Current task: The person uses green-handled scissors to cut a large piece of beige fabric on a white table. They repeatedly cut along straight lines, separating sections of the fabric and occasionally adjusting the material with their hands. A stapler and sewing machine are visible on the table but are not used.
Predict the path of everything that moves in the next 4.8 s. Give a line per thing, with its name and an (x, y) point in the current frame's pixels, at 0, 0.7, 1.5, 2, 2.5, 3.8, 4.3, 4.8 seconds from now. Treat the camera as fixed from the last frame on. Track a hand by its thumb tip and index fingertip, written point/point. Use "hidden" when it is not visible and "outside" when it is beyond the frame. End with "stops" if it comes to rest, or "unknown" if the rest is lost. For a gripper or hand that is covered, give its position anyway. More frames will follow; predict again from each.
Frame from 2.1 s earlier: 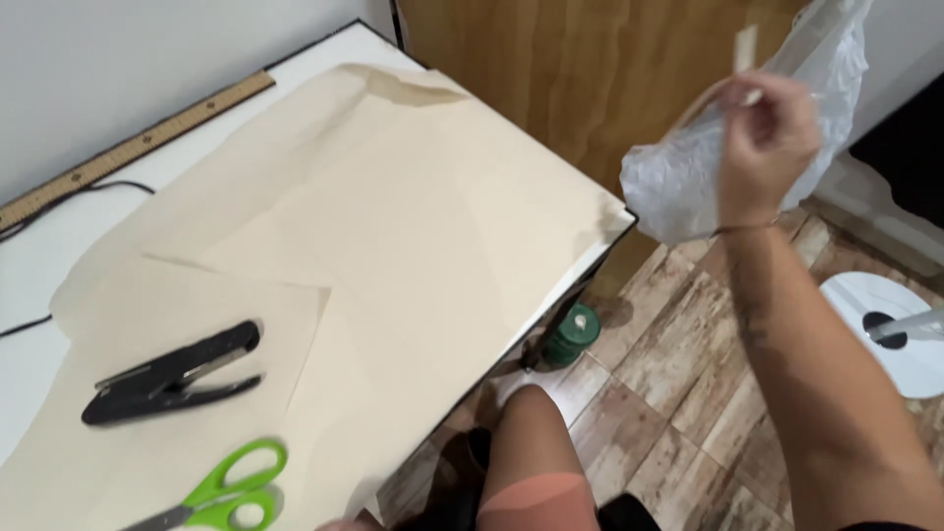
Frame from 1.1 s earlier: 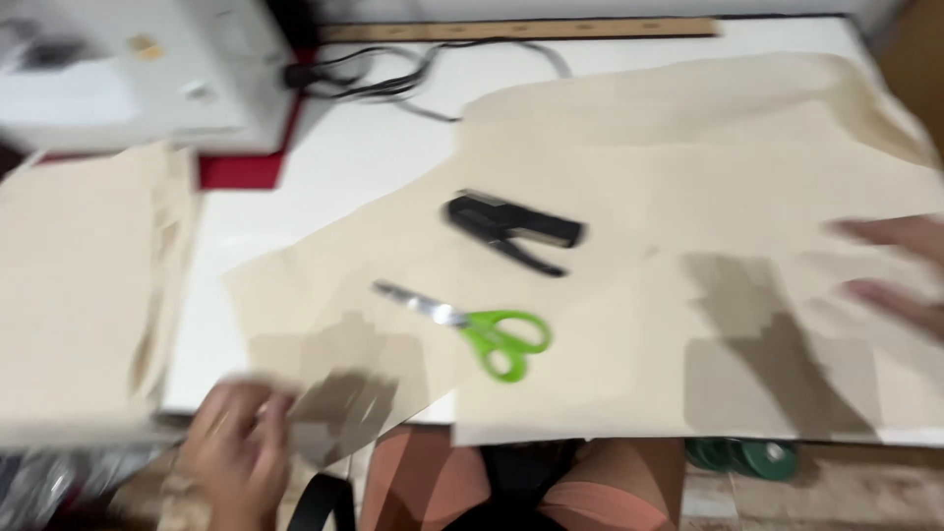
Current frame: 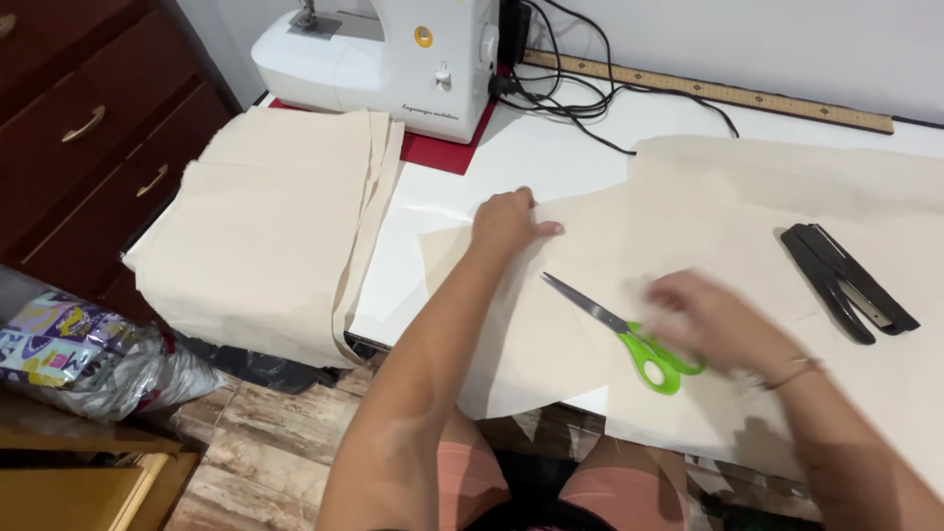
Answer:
green-handled scissors: (625, 332) (744, 314) (880, 294) (876, 323) outside (767, 235) (697, 461) outside
black stapler: (845, 280) (845, 280) (854, 256) (881, 293) (912, 300) (731, 226) (744, 245) (744, 245)
large beige fabric sheet: (782, 302) (782, 302) (782, 302) (844, 340) (714, 334) (686, 325) (691, 319) (686, 326)
beige fabric panel: (568, 295) (324, 181) (273, 214) stops
left hand: (561, 230)/(529, 217) (214, 155)/(221, 154) (501, 287)/(487, 251) (668, 242)/(673, 197) (508, 243)/(514, 191) (469, 301)/(462, 264) (609, 484)/(608, 465) (610, 468)/(609, 462)
right hand: (648, 327)/(653, 299) (755, 288)/(746, 279) (817, 291)/(873, 289) (818, 342)/(861, 332) (873, 327)/(932, 336) (722, 256)/(766, 227) outside outside

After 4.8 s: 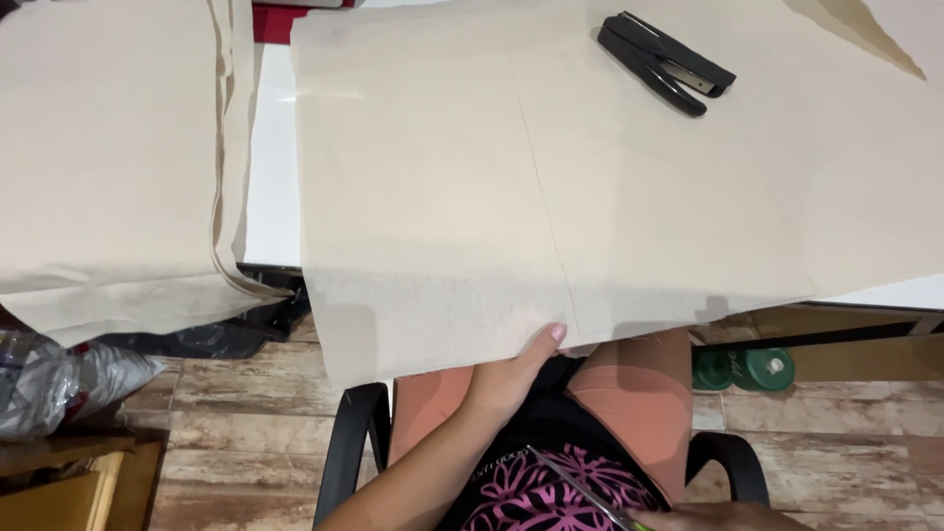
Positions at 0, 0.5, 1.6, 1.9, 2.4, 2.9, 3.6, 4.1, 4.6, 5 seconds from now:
green-handled scissors: (608, 510) (648, 439) (601, 392) (602, 397) (600, 375) (598, 352) (607, 344) (588, 325) (586, 329) (583, 291)
large beige fabric sheet: (619, 177) (611, 183) (612, 177) (609, 177) (610, 182) (608, 182) (567, 187) (609, 184) (605, 181) (607, 175)
left hand: (559, 329)/(559, 324) (564, 332)/(567, 330) (563, 336)/(568, 329) (563, 337)/(569, 327) (563, 340)/(567, 361) (564, 343)/(571, 344) (562, 327)/(579, 329) (558, 337)/(553, 314) (556, 338)/(550, 349) (564, 334)/(576, 333)
right hand: (652, 529)/(683, 519) (669, 480)/(629, 435) (601, 436)/(581, 391) (596, 440)/(581, 395) (594, 421)/(578, 377) (594, 399)/(586, 361) (612, 382)/(592, 376) (581, 366)/(560, 349) (577, 372)/(561, 361) (577, 328)/(560, 311)

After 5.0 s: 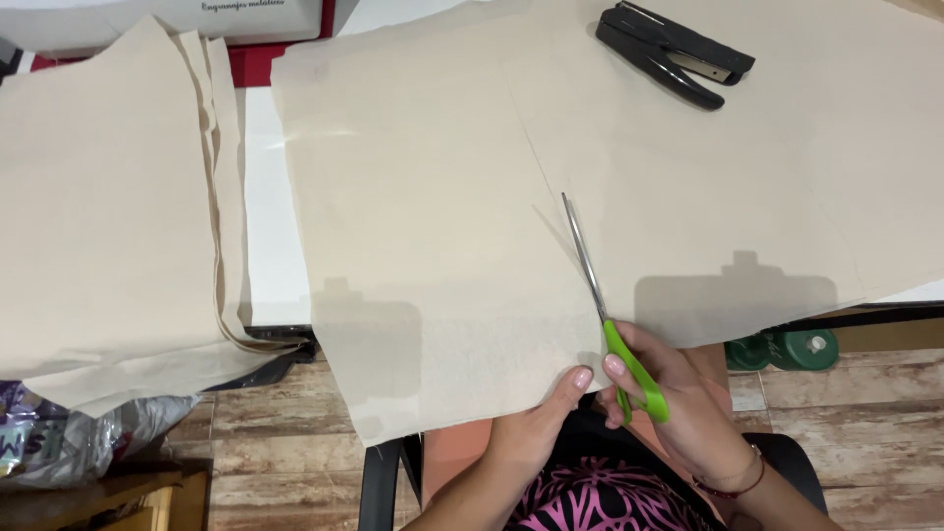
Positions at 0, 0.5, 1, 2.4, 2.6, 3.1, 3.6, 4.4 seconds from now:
green-handled scissors: (605, 317) (599, 313) (594, 265) (580, 229) (579, 226) (562, 190) (565, 194) (547, 168)
large beige fabric sheet: (619, 192) (630, 176) (640, 154) (633, 152) (632, 154) (626, 163) (623, 140) (623, 140)
left hand: (589, 372)/(602, 367) (580, 371)/(582, 343) (582, 365)/(576, 392) (588, 367)/(567, 314) (586, 366)/(558, 311) (585, 370)/(553, 323) (599, 404)/(606, 423) (488, 110)/(458, 78)
right hand: (602, 361)/(583, 338) (595, 358)/(582, 323) (591, 303)/(568, 279) (571, 257)/(547, 264) (565, 253)/(540, 261) (554, 210)/(540, 228) (561, 218)/(551, 225) (539, 168)/(535, 201)

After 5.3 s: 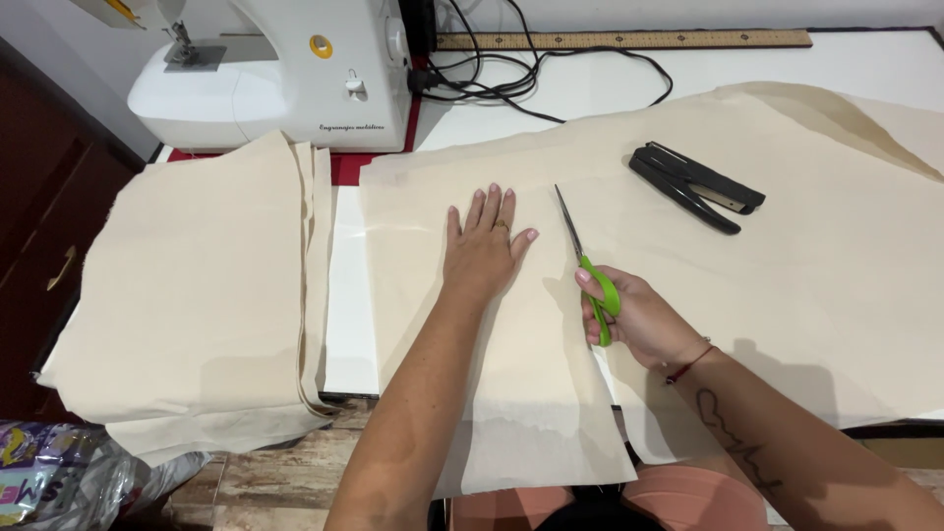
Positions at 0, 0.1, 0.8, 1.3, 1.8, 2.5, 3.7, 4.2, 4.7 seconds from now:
green-handled scissors: (586, 264) (583, 257) (579, 245) (581, 250) (570, 218) (563, 207) (553, 171) (548, 156) (536, 155)
right hand: (576, 271)/(570, 292) (574, 261)/(570, 285) (571, 244)/(570, 276) (571, 256)/(568, 280) (560, 213)/(562, 247) (551, 204)/(552, 233) (541, 165)/(546, 195) (535, 150)/(541, 180) (520, 182)/(536, 162)

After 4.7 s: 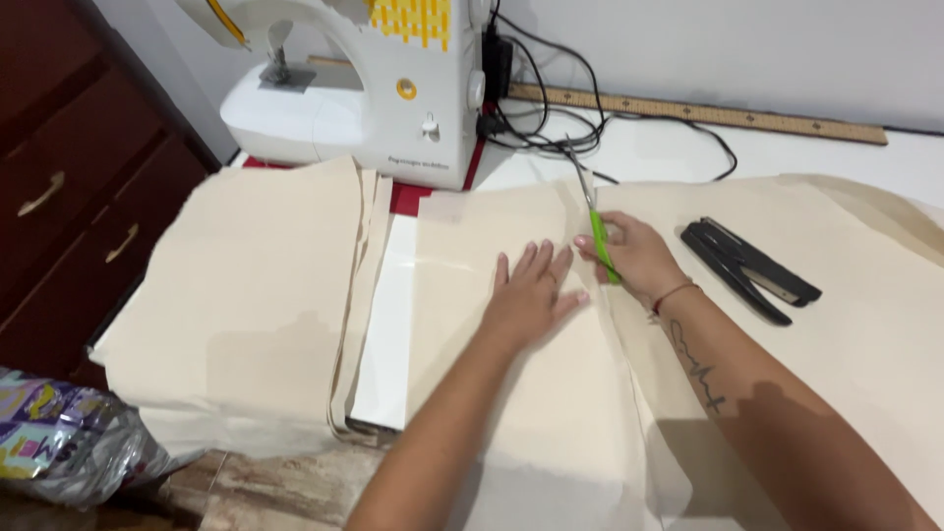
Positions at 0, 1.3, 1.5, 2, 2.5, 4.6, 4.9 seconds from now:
green-handled scissors: (594, 214) (876, 230) (825, 283) (823, 275) outside outside (925, 484)
black stapler: (748, 268) (748, 268) (748, 268) (791, 273) (897, 278) outside (819, 415)
beige fabric panel: (524, 361) (616, 334) (600, 331) (606, 337) (657, 406) stops
left hand: (584, 291)/(565, 248) (499, 437)/(518, 426) (526, 462)/(549, 431) (549, 489)/(567, 472) outside outside outside
right hand: (576, 239)/(592, 220) (828, 257)/(841, 263) (773, 330)/(820, 275) (798, 319)/(836, 262) (891, 341)/(923, 283) outside (875, 505)/(919, 421)

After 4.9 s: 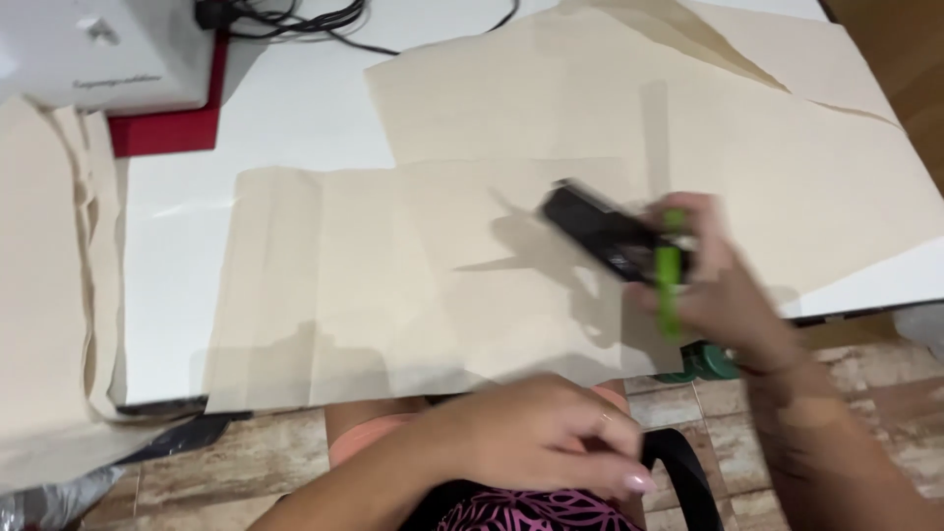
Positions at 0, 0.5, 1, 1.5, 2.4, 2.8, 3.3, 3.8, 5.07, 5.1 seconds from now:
green-handled scissors: (665, 265) (635, 302) (712, 505) (690, 483) (693, 450) (695, 452) (697, 457) (696, 455) (689, 418) (689, 417)
black stapler: (608, 236) (539, 278) (542, 289) stops
left hand: (642, 483)/(606, 488) (527, 156)/(528, 171) (642, 292)/(643, 256) (651, 267)/(645, 255) (651, 256)/(639, 250) stops
right hand: (632, 298)/(657, 211) (595, 338)/(639, 250) outside/(684, 492) (676, 517)/(665, 475) (676, 486)/(674, 452) (678, 491)/(675, 454) (676, 493)/(673, 459) (678, 494)/(673, 457) (670, 455)/(669, 428) (671, 453)/(668, 428)

